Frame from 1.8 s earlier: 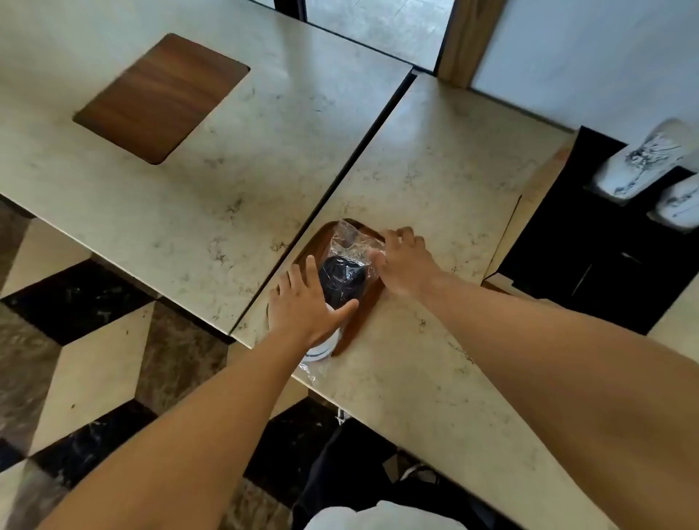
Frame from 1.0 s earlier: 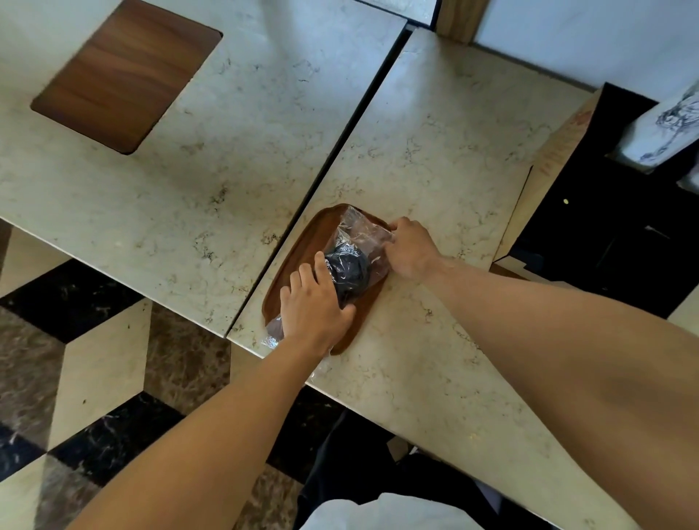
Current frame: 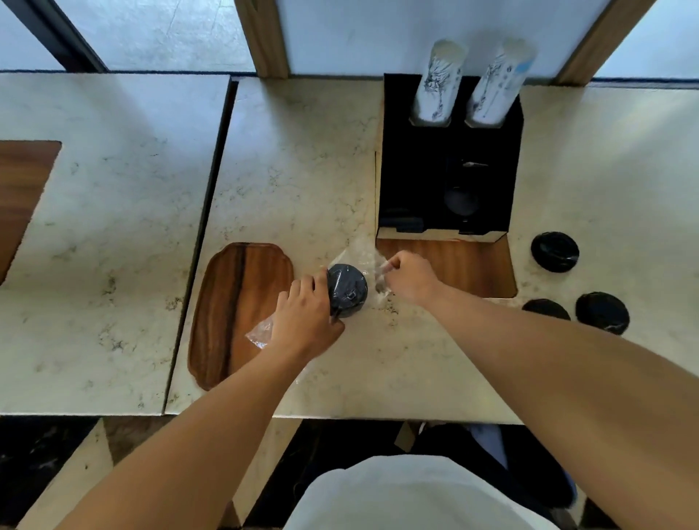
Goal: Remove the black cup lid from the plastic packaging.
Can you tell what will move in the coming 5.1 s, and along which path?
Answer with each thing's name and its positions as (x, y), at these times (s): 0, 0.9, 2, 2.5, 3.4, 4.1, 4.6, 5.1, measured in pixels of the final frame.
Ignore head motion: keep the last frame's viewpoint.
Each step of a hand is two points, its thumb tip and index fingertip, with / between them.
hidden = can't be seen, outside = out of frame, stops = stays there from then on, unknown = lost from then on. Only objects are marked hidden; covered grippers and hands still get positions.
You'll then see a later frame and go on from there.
clear plastic bag: (336, 293) (411, 326) (416, 331) (433, 332) (413, 331) (407, 334) stops
stack of black cup lids: (345, 288) (420, 326) (429, 329) (428, 329) (421, 332) (419, 331) (418, 331) (443, 322)
left hand: (340, 317)/(320, 270) (408, 353)/(403, 301) (444, 343)/(425, 305) (442, 344)/(424, 307) (433, 364)/(400, 301) (422, 357)/(388, 313) (421, 359)/(388, 316) (417, 355)/(389, 313)
right hand: (388, 275)/(385, 272) (467, 331)/(469, 328) (467, 332)/(474, 339) (500, 324)/(510, 339) (470, 308)/(458, 311) (442, 323)/(437, 322) (437, 332)/(435, 328) (459, 318)/(457, 312)

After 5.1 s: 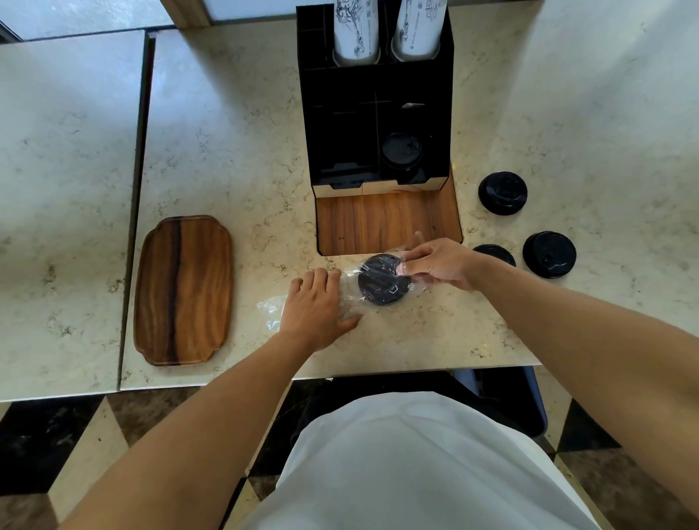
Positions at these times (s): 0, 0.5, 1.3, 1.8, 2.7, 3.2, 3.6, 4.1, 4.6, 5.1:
clear plastic bag: (349, 291) (343, 278) (348, 267) (350, 263) (355, 264) (354, 267) (353, 269) (352, 268) (353, 266) (342, 270)
stack of black cup lids: (383, 279) (395, 256) (414, 195) (410, 148) (401, 141) (400, 142) (400, 147) (400, 147) (404, 143) (405, 146)
left hand: (360, 313)/(332, 274) (342, 305)/(317, 270) (354, 276)/(320, 239) (355, 270)/(326, 239) (354, 268)/(328, 248) (352, 269)/(327, 252) (352, 271)/(327, 253) (351, 273)/(327, 255) (351, 269)/(325, 249) (344, 290)/(313, 252)
right hand: (399, 273)/(399, 267) (410, 250)/(410, 247) (428, 169)/(422, 172) (429, 125)/(429, 127) (419, 119)/(421, 118) (416, 122)/(415, 125) (417, 132)/(413, 117) (398, 157)/(407, 121) (395, 143)/(426, 123) (428, 171)/(424, 176)

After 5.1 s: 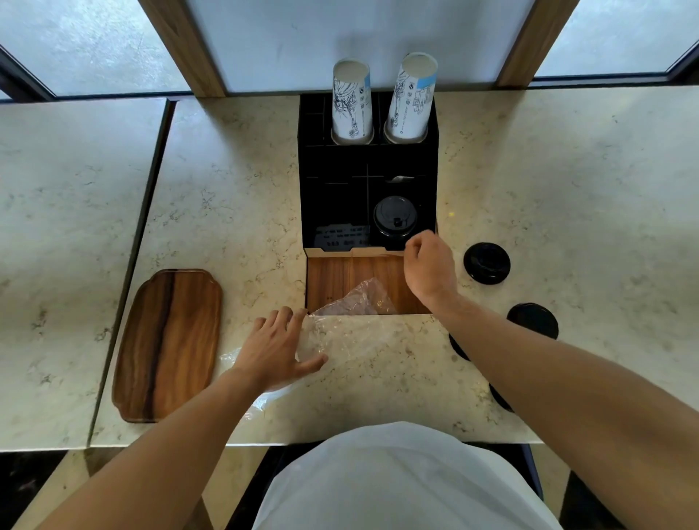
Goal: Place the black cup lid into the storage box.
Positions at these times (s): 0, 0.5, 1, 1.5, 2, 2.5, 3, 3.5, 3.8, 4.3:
clear plastic bag: (328, 331) (315, 344) (298, 357) (307, 358) (315, 352) (315, 352) (319, 354) (316, 358) (320, 357) (315, 362)
stack of white cup lids: (273, 389) (279, 364) (276, 370) (284, 367) (295, 363) (300, 359) (301, 360) (301, 365) (309, 362) (331, 356)
left hand: (327, 354)/(301, 310) (300, 394)/(269, 326) (282, 409)/(261, 332) (276, 403)/(256, 342) (275, 394)/(263, 348) (284, 394)/(270, 347) (289, 393)/(274, 349) (292, 395)/(276, 351) (285, 396)/(278, 350) (276, 399)/(272, 357)
right hand: (413, 243)/(410, 246) (373, 308)/(363, 310) (347, 343)/(324, 339) (337, 352)/(318, 347) (330, 353)/(324, 353) (312, 346)/(314, 355) (312, 348)/(310, 356) (305, 358)/(308, 358) (317, 357)/(315, 354) (347, 342)/(343, 343)

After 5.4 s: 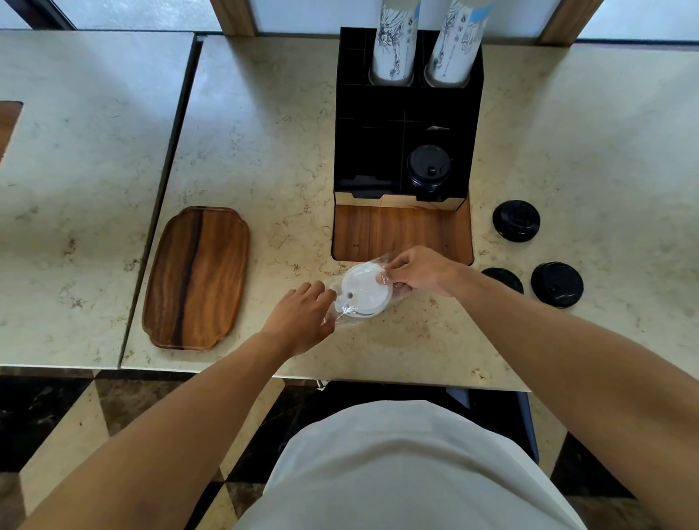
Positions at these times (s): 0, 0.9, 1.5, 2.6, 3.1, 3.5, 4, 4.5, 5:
clear plastic bag: (358, 295) (295, 265) (281, 270) (266, 251) stops
stack of white cup lids: (366, 288) (388, 273) (365, 291) (362, 196) (364, 158) (368, 155) (363, 160) stops
left hand: (334, 314)/(331, 297) (291, 303)/(273, 287) (288, 278)/(275, 269) (346, 182)/(336, 192) (346, 155)/(345, 157) (347, 166)/(351, 158) (354, 173)/(347, 170) (356, 169)/(355, 176) (349, 174)/(352, 171)
right hand: (378, 281)/(383, 279) (394, 253)/(395, 254) (368, 268)/(368, 270) (380, 188)/(388, 183) (381, 152)/(390, 147) (382, 151)/(393, 146) (372, 156)/(378, 162) (371, 173)/(371, 170) (377, 171)/(385, 158)

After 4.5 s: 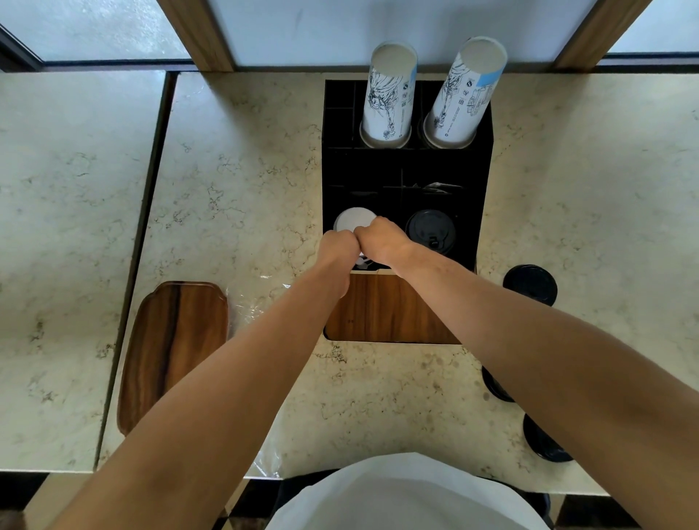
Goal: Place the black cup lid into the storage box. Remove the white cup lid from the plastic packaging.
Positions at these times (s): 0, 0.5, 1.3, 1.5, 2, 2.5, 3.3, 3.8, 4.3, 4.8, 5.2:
black cup lid: (497, 386) (497, 386) (497, 386) (497, 386) (517, 383) (513, 378) (485, 401) (473, 399) (451, 399) hidden hidden
black cup lid: (544, 440) (544, 440) (544, 440) (544, 440) (544, 440) (544, 440) (550, 424) (537, 413) (476, 396) (467, 392) (478, 376)
left hand: (347, 241)/(347, 242) (340, 247)/(343, 240) (379, 325)/(387, 324) (411, 339)/(424, 344) (465, 368)/(471, 368) (475, 373)/(478, 376) (473, 392)/(473, 383) (459, 387)/(456, 375) (444, 384)/(448, 377) (473, 398)/(470, 384) (487, 381)/(480, 360)
right hand: (364, 245)/(364, 236) (371, 244)/(381, 223) (429, 325)/(435, 307) (475, 343)/(476, 332) (500, 401)/(534, 362) (492, 393)/(531, 346) (518, 433)/(571, 393) (518, 436)/(567, 390) (464, 431)/(499, 364) (462, 429)/(490, 361) (553, 386)/(581, 361)

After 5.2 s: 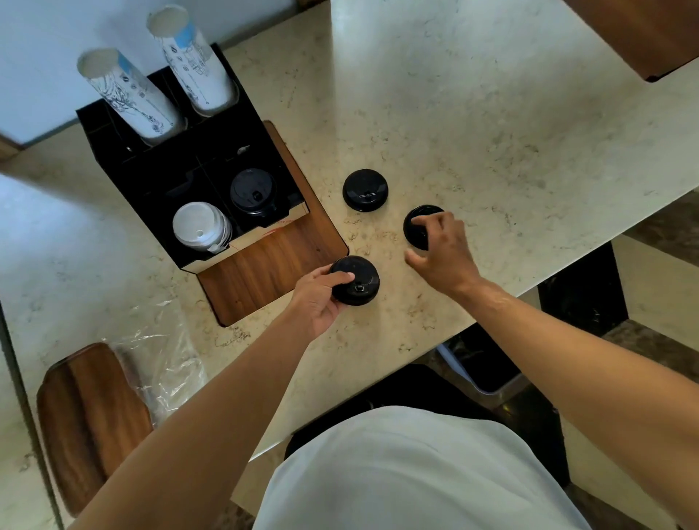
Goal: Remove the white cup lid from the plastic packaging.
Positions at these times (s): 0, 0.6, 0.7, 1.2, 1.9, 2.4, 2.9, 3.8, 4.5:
black cup lid: (354, 280) (366, 253) (362, 253) hidden hidden hidden hidden hidden hidden
black cup lid: (425, 226) (414, 217) (389, 222) (348, 261) (333, 251) (316, 255) hidden hidden hidden
black cup lid: (365, 190) (365, 190) (365, 190) (365, 190) (365, 190) (357, 191) (308, 268) (273, 291) (255, 286)
left hand: (355, 278)/(348, 267) (350, 250)/(349, 248) (347, 250)/(349, 248) (324, 253)/(335, 253) (329, 244)/(325, 246) (301, 246)/(308, 248) (286, 266)/(301, 262) (269, 293)/(267, 284) (244, 303)/(239, 299)
right hand: (407, 252)/(419, 221) (408, 241)/(418, 206) (392, 249)/(398, 204) (359, 283)/(347, 227) (358, 212)/(356, 190) (361, 210)/(360, 167) (317, 288)/(307, 229) (275, 293)/(286, 259) (265, 280)/(271, 268)

